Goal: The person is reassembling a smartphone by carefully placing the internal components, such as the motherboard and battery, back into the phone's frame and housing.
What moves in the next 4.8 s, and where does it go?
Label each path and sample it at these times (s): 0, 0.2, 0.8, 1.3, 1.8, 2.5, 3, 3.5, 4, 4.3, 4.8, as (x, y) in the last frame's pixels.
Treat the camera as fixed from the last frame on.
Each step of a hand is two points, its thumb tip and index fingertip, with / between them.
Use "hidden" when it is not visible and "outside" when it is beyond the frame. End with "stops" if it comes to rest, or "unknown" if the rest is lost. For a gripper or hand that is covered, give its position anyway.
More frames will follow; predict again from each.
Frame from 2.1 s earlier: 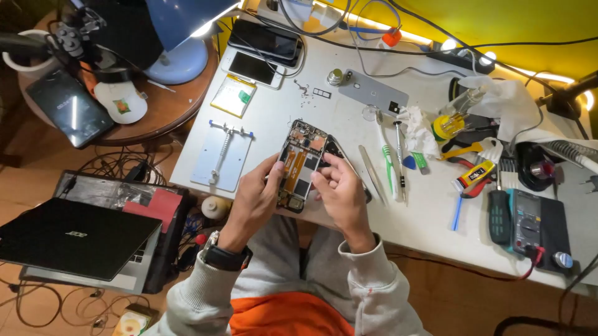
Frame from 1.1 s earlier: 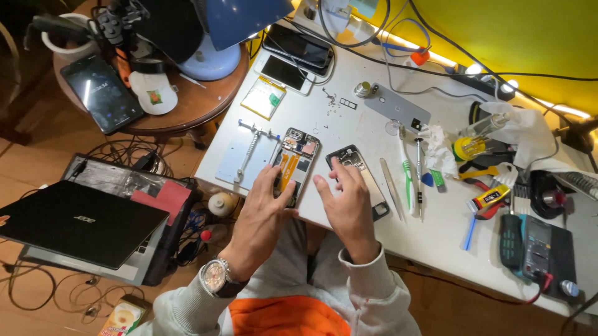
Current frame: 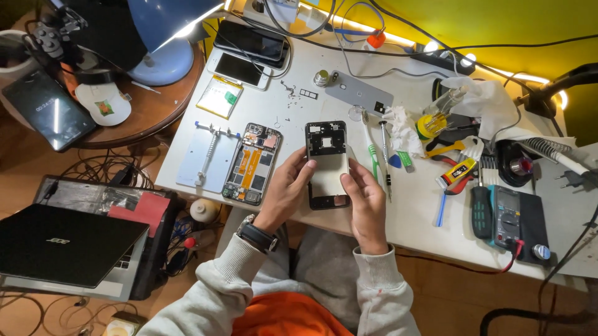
opened phone body with orange flex cables: (252, 164) (252, 164) (252, 164) (252, 164) (252, 164) (252, 164) (252, 164) (254, 156) (274, 164) (274, 165) (299, 167)
black phone midframe with grey panel: (327, 165) (330, 164) (332, 164) (334, 182) (333, 182) (332, 179) (331, 181) (338, 179) (340, 181) (341, 179) (348, 182)
left hand: (314, 160)/(316, 141) (316, 161)/(317, 140) (308, 157)/(316, 142) (324, 171)/(326, 160) (321, 169)/(322, 155) (318, 166)/(319, 151) (316, 167)/(320, 151) (262, 180)/(245, 158) (279, 186)/(256, 145) (282, 188)/(256, 150) (311, 160)/(311, 147)
right hand: (344, 173)/(349, 158) (352, 176)/(353, 159) (346, 180)/(351, 158) (350, 176)/(352, 164) (349, 175)/(352, 158) (350, 174)/(350, 161) (353, 181)/(359, 163) (359, 180)/(366, 166) (349, 184)/(371, 164) (354, 182)/(378, 163) (369, 183)/(391, 157)

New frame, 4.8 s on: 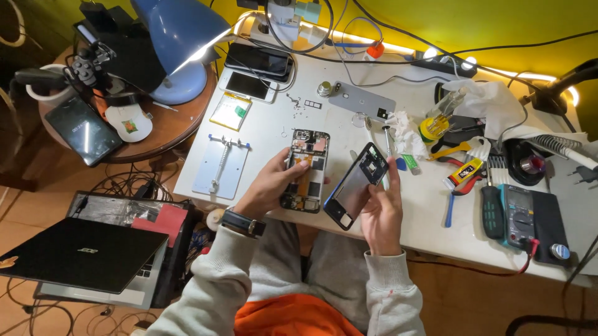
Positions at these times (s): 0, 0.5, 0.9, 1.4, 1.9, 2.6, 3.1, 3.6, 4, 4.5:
opened phone body with orange flex cables: (305, 171) (327, 169) (324, 180) (326, 189) (323, 170) (313, 165) (313, 165) (313, 161) (314, 161) (318, 160)
black phone midframe with grey panel: (356, 186) (351, 184) (337, 187) (336, 190) (328, 172) (320, 166) (315, 165) (314, 161) stops
left hand: (316, 163)/(316, 152) (303, 147)/(323, 142) (301, 149)/(333, 152) (314, 154)/(339, 156) (313, 158)/(309, 132) (300, 155)/(307, 146) (302, 157)/(313, 151) (305, 159)/(310, 143) (308, 169)/(307, 157) (309, 163)/(317, 150)
right hand: (375, 185)/(396, 159) (367, 185)/(392, 155) (350, 187)/(376, 152) (347, 184)/(371, 153) (337, 184)/(355, 164) (302, 197)/(334, 164) (298, 199)/(327, 161) (308, 198)/(335, 165) (335, 164)/(351, 145) (376, 114)/(377, 98)

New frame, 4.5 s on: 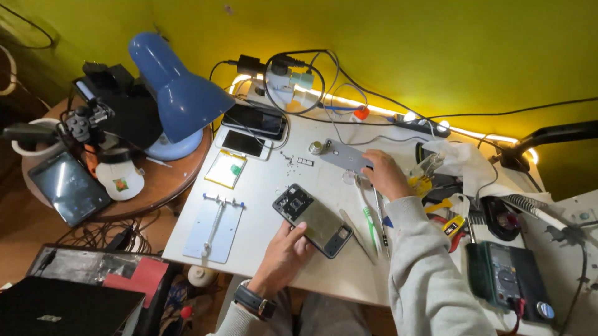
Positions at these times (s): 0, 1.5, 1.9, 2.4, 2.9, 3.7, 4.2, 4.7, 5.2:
opened phone body with orange flex cables: (312, 220) (312, 218) (311, 216) (306, 217) (304, 216) (321, 207) (324, 212) stops
black phone midframe with grey panel: (312, 220) (312, 218) (311, 216) (306, 217) (304, 216) (321, 207) (324, 212) stops
left hand: (304, 224)/(310, 208) (303, 221)/(307, 211) (303, 219)/(308, 209) (298, 220)/(297, 217) (296, 220)/(298, 206) (308, 202)/(308, 194) (282, 197)/(287, 180) (279, 195)/(285, 185) (290, 194)/(295, 186)
right hand: (362, 170)/(363, 154) (368, 166)/(368, 174) (350, 173)/(357, 177) (332, 193)/(344, 193) (329, 206)/(329, 203) (347, 216)/(352, 202) (366, 212)/(359, 200) (364, 215)/(366, 200) (330, 241)/(336, 199)

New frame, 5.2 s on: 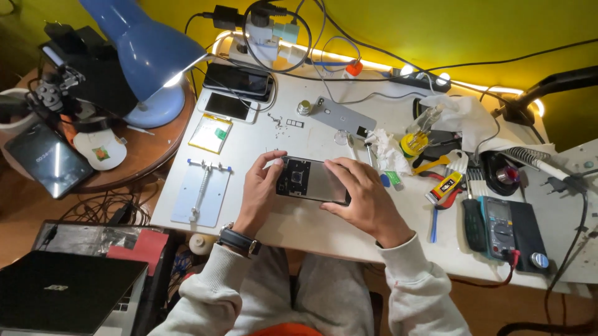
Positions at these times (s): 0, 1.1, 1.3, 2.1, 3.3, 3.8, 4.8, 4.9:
opened phone body with orange flex cables: (314, 180) (340, 107) (339, 107) (345, 110) stops
black phone midframe with grey panel: (314, 180) (340, 107) (339, 107) (345, 110) stops
silver smartphone with black screen: (236, 79) (236, 79) (236, 79) (243, 79) (292, 114) (325, 178) (313, 189) (313, 188)
left hand: (277, 160)/(283, 152) (306, 153)/(312, 149) (305, 154)/(311, 150) (223, 102)/(220, 98) (255, 125)/(251, 104) (308, 188)/(311, 168) (307, 184)/(310, 171) (302, 183)/(307, 170)
right hand: (322, 206)/(327, 164) (340, 124)/(356, 100) (340, 127)/(354, 101) (247, 98)/(248, 84) (304, 125)/(302, 113) (343, 185)/(365, 157) (321, 196)/(322, 174) (327, 192)/(326, 173)

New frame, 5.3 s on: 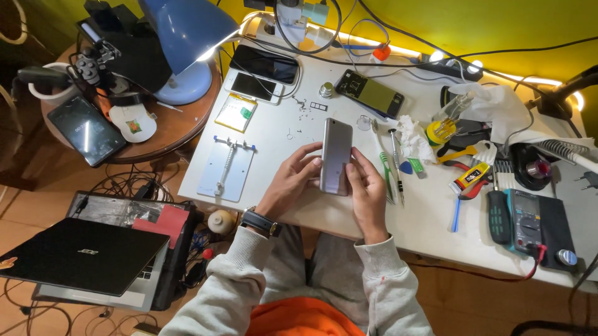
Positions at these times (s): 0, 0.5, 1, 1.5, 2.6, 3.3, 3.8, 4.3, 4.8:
silver smartphone with black screen: (336, 157) (329, 165) (327, 166) (328, 164) (328, 158) (463, 119) (497, 91) (517, 82) (473, 98)
grey charging cable: (411, 73) (411, 73) (411, 73) (411, 73) (411, 73) (411, 73) (517, 127) (495, 125) (484, 134)
left hand: (318, 159)/(324, 142) (330, 170)/(328, 143) (325, 167)/(322, 144) (310, 153)/(319, 143) (322, 152)/(329, 150) (433, 126)/(448, 128) (467, 100)/(464, 93) (483, 96)/(470, 84) (438, 106)/(429, 97)
right hand: (349, 166)/(354, 149) (336, 173)/(333, 153) (337, 174)/(330, 161) (343, 170)/(350, 150) (418, 170)/(418, 162) (437, 156)/(469, 133) (507, 144)/(500, 143) (504, 128)/(504, 122) (489, 147)/(494, 144)

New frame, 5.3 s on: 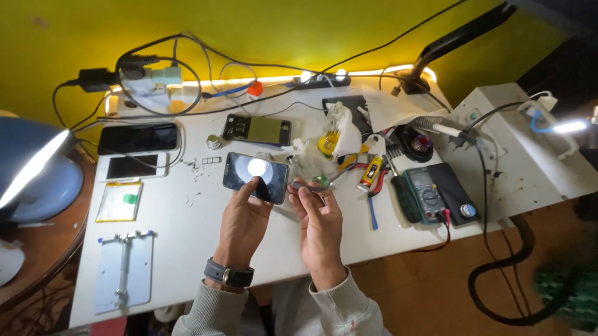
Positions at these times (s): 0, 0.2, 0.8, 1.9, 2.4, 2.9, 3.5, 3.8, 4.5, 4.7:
silver smartphone with black screen: (256, 177) (223, 200) (230, 211) (228, 214) (219, 214) stops
grey charging cable: (341, 173) (320, 178) (330, 193) (336, 200) stops
left hand: (256, 182)/(250, 171) (225, 196)/(219, 189) (224, 216)/(227, 210) (231, 220)/(232, 209) (225, 219)/(218, 203) (224, 219)/(214, 201) (230, 215)/(222, 200) stops
right hand: (303, 188)/(311, 185) (276, 205)/(282, 201) (281, 218)/(283, 218) (276, 215)/(281, 216) (271, 216)/(282, 221) (268, 214)/(275, 216) (265, 213)/(270, 215) (263, 219)/(266, 212) (261, 220)/(260, 213) (258, 218)/(257, 209)

